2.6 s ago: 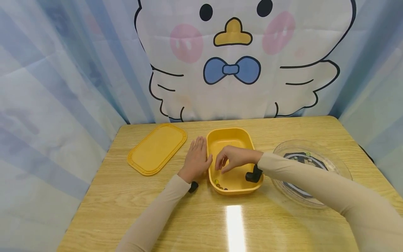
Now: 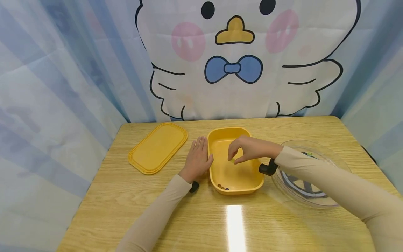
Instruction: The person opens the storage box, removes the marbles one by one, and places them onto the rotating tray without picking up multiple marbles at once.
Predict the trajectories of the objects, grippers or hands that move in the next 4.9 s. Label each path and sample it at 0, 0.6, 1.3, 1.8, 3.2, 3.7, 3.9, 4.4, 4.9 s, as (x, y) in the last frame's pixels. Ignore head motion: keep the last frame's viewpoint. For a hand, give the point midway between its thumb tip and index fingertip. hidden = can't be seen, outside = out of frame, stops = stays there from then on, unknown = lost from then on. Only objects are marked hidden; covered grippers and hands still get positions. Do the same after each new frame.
yellow-green marble: (233, 160) (264, 151) (302, 157) (315, 162) (323, 171) (323, 171) (324, 172) (324, 172) hidden
right hand: (232, 163) (263, 153) (300, 157) (314, 163) (321, 173) (321, 172) (324, 170) (335, 150) (287, 137)

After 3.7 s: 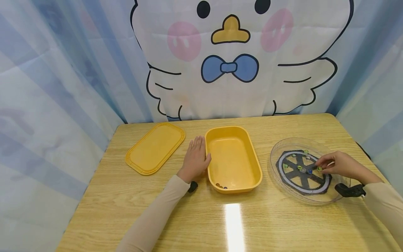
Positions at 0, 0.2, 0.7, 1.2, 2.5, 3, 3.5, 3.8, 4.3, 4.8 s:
reddish-orange marble: (217, 184) (217, 184) (217, 184) (217, 184) (217, 184) (217, 184) (218, 183) (218, 183) (220, 174) (231, 155)
right hand: (317, 170) (320, 167) (330, 148) (283, 135) (218, 178) (218, 185) (219, 186) (220, 186) (220, 175) (231, 157)

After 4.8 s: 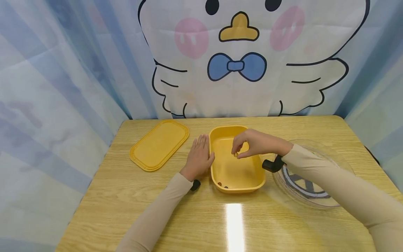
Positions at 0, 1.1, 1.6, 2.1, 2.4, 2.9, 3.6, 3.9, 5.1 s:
reddish-orange marble: (236, 155) (297, 152) (287, 158) (285, 162) stops
right hand: (236, 157) (294, 153) (287, 158) (285, 162) (285, 163) (288, 158) (277, 142) (255, 146) (220, 176)

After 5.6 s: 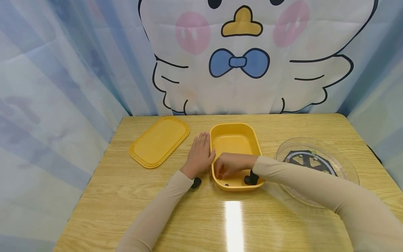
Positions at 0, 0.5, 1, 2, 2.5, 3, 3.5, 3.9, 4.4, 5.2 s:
reddish-orange marble: (220, 176) (221, 177) (222, 167) (273, 146) (298, 161) (305, 173) (306, 175) (312, 178) (311, 185) (311, 185)
right hand: (220, 178) (220, 178) (222, 168) (273, 148) (297, 162) (305, 174) (306, 175) (311, 178) (308, 185) (311, 183)

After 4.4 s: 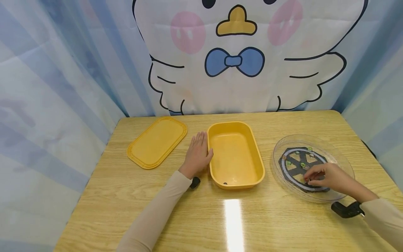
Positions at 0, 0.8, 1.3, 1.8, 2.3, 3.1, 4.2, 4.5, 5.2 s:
right hand: (305, 181) (307, 179) (301, 157) (252, 160) (237, 179) (239, 181) (226, 182) (231, 183) (238, 183)

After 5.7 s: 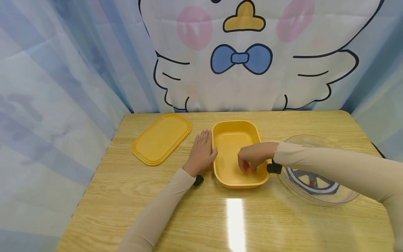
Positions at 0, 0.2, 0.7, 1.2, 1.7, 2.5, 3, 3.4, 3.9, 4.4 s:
dark blue marble: hidden hidden (254, 165) (251, 164) (246, 156) (304, 143) (333, 157) (334, 159) (328, 162) (328, 162)
right hand: (250, 171) (254, 166) (255, 164) (251, 165) (247, 157) (303, 144) (332, 158) (330, 160) (327, 163) (326, 163)

